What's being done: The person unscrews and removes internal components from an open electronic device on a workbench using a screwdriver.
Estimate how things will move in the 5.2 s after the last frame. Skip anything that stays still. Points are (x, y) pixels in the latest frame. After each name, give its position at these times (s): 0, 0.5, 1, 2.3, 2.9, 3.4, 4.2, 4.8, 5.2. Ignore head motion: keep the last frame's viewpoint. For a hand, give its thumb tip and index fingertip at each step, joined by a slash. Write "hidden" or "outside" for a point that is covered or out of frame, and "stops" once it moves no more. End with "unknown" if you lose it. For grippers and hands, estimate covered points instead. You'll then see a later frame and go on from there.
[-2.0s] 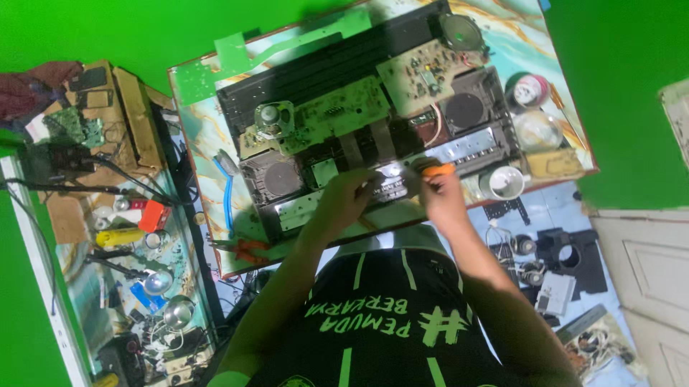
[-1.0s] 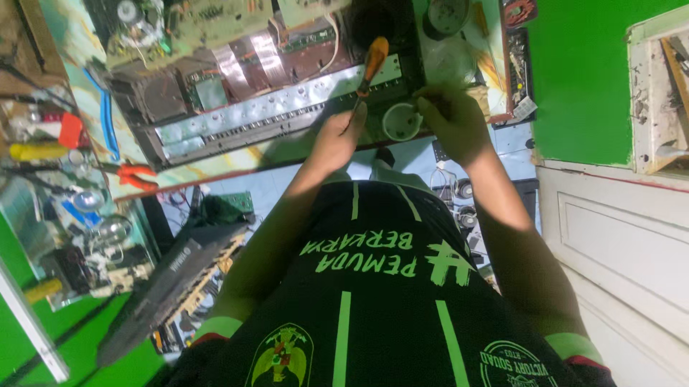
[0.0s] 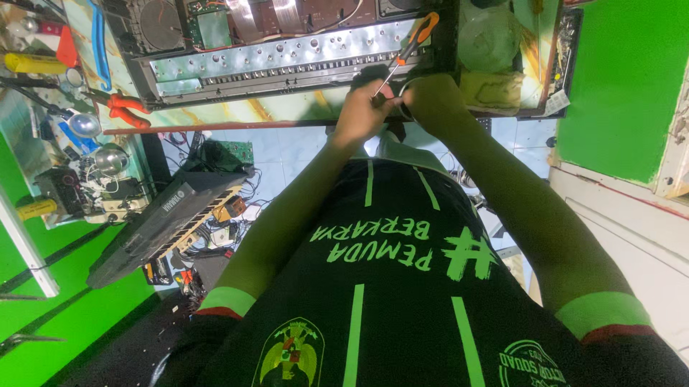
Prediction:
orange and black screwdriver: (402, 58) (406, 60) (409, 60) (422, 65) (414, 60) (473, 107) (529, 147) (515, 176) (517, 168)
left hand: (395, 101)/(391, 100) (401, 101)/(391, 99) (400, 100)/(389, 98) (396, 72)/(408, 79) (381, 73)/(387, 69) (382, 74)/(381, 65) (382, 48)/(390, 51) (396, 49)/(415, 48) (396, 49)/(414, 47)
right hand: (413, 100)/(418, 102) (417, 101)/(422, 102) (413, 102)/(423, 102) (408, 89)/(413, 74) (397, 77)/(396, 70) (423, 97)/(419, 91) (425, 99)/(425, 95) (435, 89)/(443, 85) (437, 85)/(447, 86)

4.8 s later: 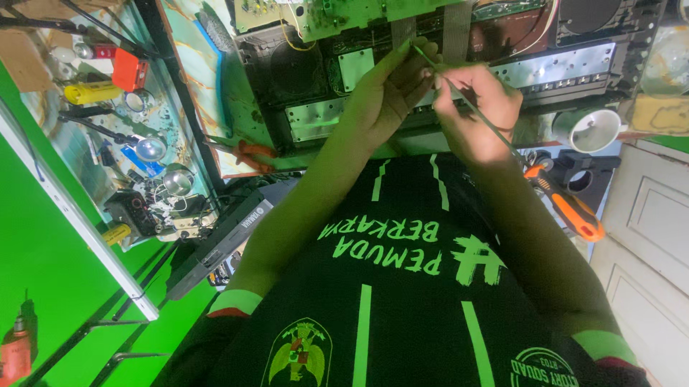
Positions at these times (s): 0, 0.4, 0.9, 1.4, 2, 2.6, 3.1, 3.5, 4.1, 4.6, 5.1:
orange and black screwdriver: (532, 172) (534, 163) (546, 156) (565, 141) (566, 146) (570, 145) (568, 137) (543, 113) (481, 89) (469, 80) (463, 80)
left hand: (400, 48)/(420, 45) (399, 49)/(417, 45) (400, 48)/(418, 44) (404, 48)/(418, 48) (413, 53)/(428, 48) (395, 42)/(425, 48) (386, 60)/(372, 35) (382, 64)/(364, 39) (382, 64)/(366, 56) (390, 64)/(376, 49) (388, 63)/(377, 53)
right hand: (440, 86)/(448, 81) (443, 82)/(453, 81) (443, 77)/(453, 74) (447, 73)/(454, 71) (451, 75)/(463, 74) (457, 74)/(469, 71) (465, 68)/(475, 67) (442, 64)/(446, 57) (403, 57)/(406, 50) stops

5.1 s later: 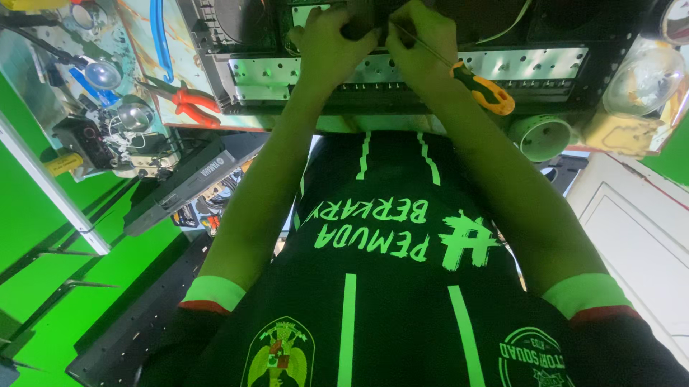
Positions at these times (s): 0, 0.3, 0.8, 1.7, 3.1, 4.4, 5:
orange and black screwdriver: (456, 69) (453, 67) (452, 41) (452, 22) (422, 9) outside outside
left hand: (376, 34)/(365, 18) (377, 35)/(365, 13) (379, 32)/(366, 14) (445, 68)/(426, 22) (421, 19)/outside (383, 10)/outside (373, 13)/outside
right hand: (389, 27)/(394, 18) (388, 24)/(391, 17) (390, 19)/(390, 13) (384, 40)/(389, 13) (453, 23)/outside (372, 4)/outside (371, 17)/outside

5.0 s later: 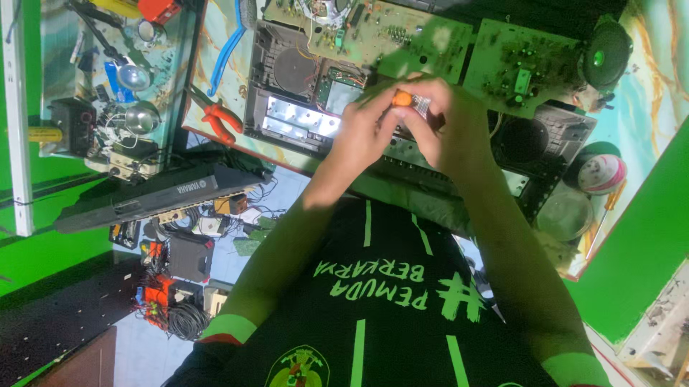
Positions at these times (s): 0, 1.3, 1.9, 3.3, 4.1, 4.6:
orange and black screwdriver: (403, 99) (414, 89) (405, 89) (410, 93) (411, 106) (412, 101)
right hand: (402, 107)/(405, 87) (407, 102)/(418, 79) (410, 104)/(408, 80) (414, 99)/(407, 82) (415, 109)/(409, 90) (418, 108)/(410, 88)

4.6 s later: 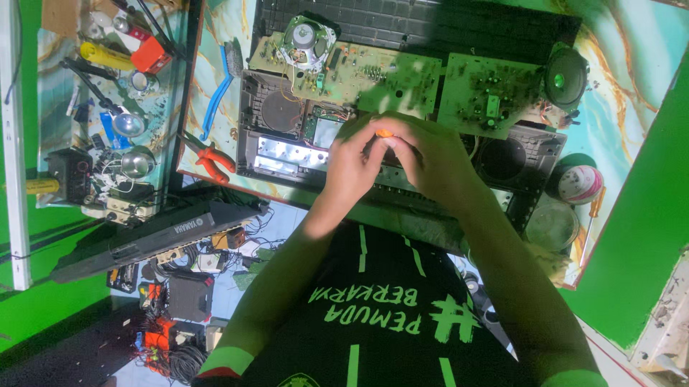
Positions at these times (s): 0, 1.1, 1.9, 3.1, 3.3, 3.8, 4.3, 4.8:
orange and black screwdriver: (383, 132) (392, 191) (428, 222) (417, 207) stops
left hand: (386, 138)/(385, 125) (402, 202)/(401, 203) (435, 235)/(434, 218) (423, 232)/(422, 197) stops
right hand: (388, 139)/(378, 122) (478, 221)/(472, 217) (489, 253)/(488, 245) (431, 229)/(426, 226) (435, 234)/(430, 231) (429, 228)/(427, 228) (426, 229)/(423, 228) (424, 230)/(422, 227)

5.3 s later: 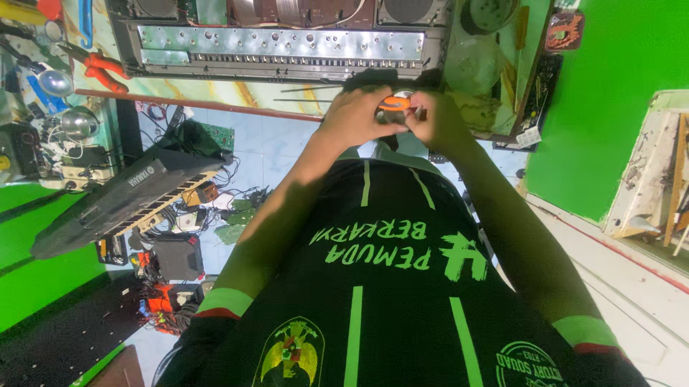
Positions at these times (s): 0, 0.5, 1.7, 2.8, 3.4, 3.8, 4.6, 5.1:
orange and black screwdriver: (388, 103) (389, 125) (416, 118) (509, 107) (526, 174) (525, 174) (548, 132) (544, 134)
left hand: (401, 124)/(390, 94) (399, 95)/(403, 96) (382, 92)/(378, 96) (355, 65)/(364, 67) (352, 62)/(365, 52) (354, 63)/(369, 56) (358, 74)/(368, 67) (367, 78)/(374, 62)
right hand: (406, 114)/(407, 107) (409, 98)/(411, 88) (415, 129)/(425, 108) (395, 113)/(391, 98) (420, 99)/(432, 98) (420, 101)/(432, 101) (410, 95)/(415, 85) (412, 93)/(417, 84)

